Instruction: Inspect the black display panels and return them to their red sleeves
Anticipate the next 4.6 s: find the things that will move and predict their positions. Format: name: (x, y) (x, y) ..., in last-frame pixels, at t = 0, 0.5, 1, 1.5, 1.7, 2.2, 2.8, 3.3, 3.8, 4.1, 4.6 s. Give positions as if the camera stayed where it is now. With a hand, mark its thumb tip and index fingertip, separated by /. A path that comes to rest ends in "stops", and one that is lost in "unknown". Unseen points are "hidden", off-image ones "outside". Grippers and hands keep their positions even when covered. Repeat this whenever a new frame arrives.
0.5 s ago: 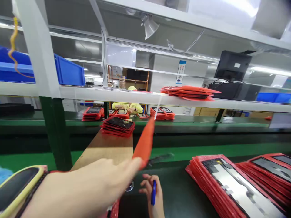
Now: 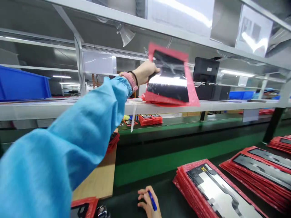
blue pen: (152, 201) (154, 199) (155, 208) outside outside outside outside outside (92, 215) (90, 201) outside
black display panel: (80, 211) (80, 211) (80, 211) (80, 211) (80, 211) (80, 211) outside outside outside (69, 213) outside
right hand: (146, 193)/(147, 193) (147, 194)/(146, 193) (144, 191)/(140, 197) outside outside outside outside outside (68, 202)/(82, 182) (69, 192)/(86, 172) outside/(71, 187)

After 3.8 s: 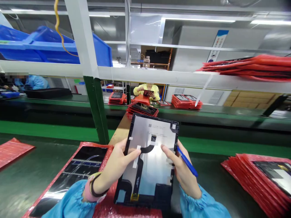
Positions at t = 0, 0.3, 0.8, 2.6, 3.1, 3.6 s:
blue pen: (186, 161) (182, 152) (174, 159) (171, 165) (173, 164) (174, 164)
black display panel: (149, 162) (148, 154) (134, 151) (150, 146) (154, 148) (142, 143)
left hand: (144, 150)/(143, 143) (143, 146)/(142, 144) (120, 133)/(121, 128) (134, 172)/(137, 176) (123, 148)/(125, 149) (104, 130)/(107, 130)
right hand: (163, 146)/(164, 137) (162, 140)/(166, 131) (154, 152)/(154, 138) (169, 155)/(146, 141) unknown

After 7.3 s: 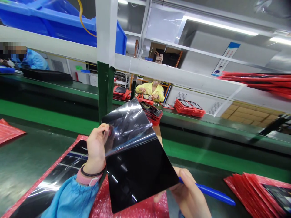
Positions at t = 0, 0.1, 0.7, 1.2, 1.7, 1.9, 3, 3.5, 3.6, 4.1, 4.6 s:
blue pen: (207, 191) (207, 193) (207, 202) (196, 200) (184, 194) (185, 191) (222, 169) (198, 163) (198, 162) (196, 163) (198, 167)
black display panel: (136, 156) (137, 157) (137, 163) (145, 169) (145, 168) (146, 169) (167, 173) (168, 168) (168, 168) (162, 171) (160, 173)
left hand: (105, 127)/(104, 132) (107, 128)/(105, 133) (111, 128)/(107, 136) (117, 140)/(124, 150) (117, 145)/(124, 156) (117, 150)/(125, 159) unknown
right hand: (178, 168)/(165, 172) (178, 171)/(164, 179) (172, 181)/(164, 179) (166, 178)/(160, 161) (156, 195)/(167, 152) (158, 191)/(191, 168) (192, 171)/(198, 175) (181, 158)/(192, 158) (182, 158)/(193, 158) (179, 156)/(188, 154) (179, 157)/(185, 151)

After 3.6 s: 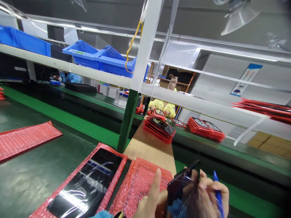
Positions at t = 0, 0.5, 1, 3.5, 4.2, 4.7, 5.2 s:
blue pen: (218, 194) (216, 195) (218, 199) (176, 194) (172, 211) (193, 206) (194, 207)
black display panel: (186, 194) (179, 194) (176, 193) (152, 207) outside outside (84, 200)
red bubble-wrap sleeve: (143, 185) (143, 185) (143, 185) (143, 185) outside outside (85, 205)
right hand: (201, 185)/(212, 188) (197, 183)/(207, 182) (197, 184)/(204, 179) (168, 186)/(168, 177) (164, 197)/(167, 183) (184, 193)/(182, 190) (184, 192)/(182, 190)

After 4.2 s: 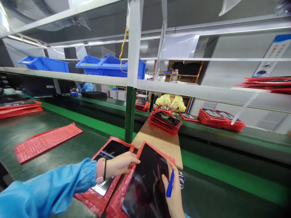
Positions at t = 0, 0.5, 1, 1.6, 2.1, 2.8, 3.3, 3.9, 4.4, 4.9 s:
blue pen: (170, 183) (193, 182) (195, 184) (191, 214) (181, 211) (189, 202) (210, 187) (212, 183) (222, 181) (178, 169)
black display panel: (146, 183) (120, 169) (100, 167) (104, 157) stops
red bubble-wrap sleeve: (145, 183) (119, 173) (101, 171) (105, 157) stops
black display panel: hidden (149, 185) (149, 185) (149, 185) (149, 185) (149, 186) (164, 149) (175, 153) (175, 144) (143, 123)
right hand: (163, 172)/(168, 163) (184, 171)/(184, 170) (185, 171)/(184, 171) (170, 187)/(167, 193) (157, 200)/(168, 213) (170, 182)/(171, 197) (198, 166)/(183, 159) (199, 169)/(181, 166) (212, 164)/(191, 155) (162, 155)/(178, 138)

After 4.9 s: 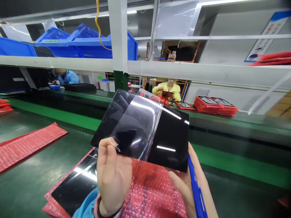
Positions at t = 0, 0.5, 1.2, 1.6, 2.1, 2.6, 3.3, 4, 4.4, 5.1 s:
blue pen: (196, 187) (197, 191) (210, 209) outside outside (224, 215) (208, 201) outside (251, 185) (231, 172)
black display panel: (143, 131) (143, 130) (152, 147) (148, 160) (149, 160) (156, 172) (157, 175) (177, 190) (188, 185) (185, 178)
left hand: (112, 142)/(114, 143) (113, 160)/(115, 161) (109, 130)/(110, 130) (109, 129)/(108, 132) (111, 129)/(111, 134) (122, 141)/(129, 150) (123, 155)/(131, 164) (141, 180)/(147, 182) (162, 214)/(125, 150) (165, 208)/(160, 167)
right hand: (171, 166)/(188, 137) (171, 166)/(195, 140) (183, 192)/(177, 162) (196, 192)/(182, 170) (196, 183)/(185, 173) (183, 183)/(176, 167) (172, 201)/(186, 189) (229, 210)/outside (219, 179)/(238, 184) (207, 167)/(220, 164)

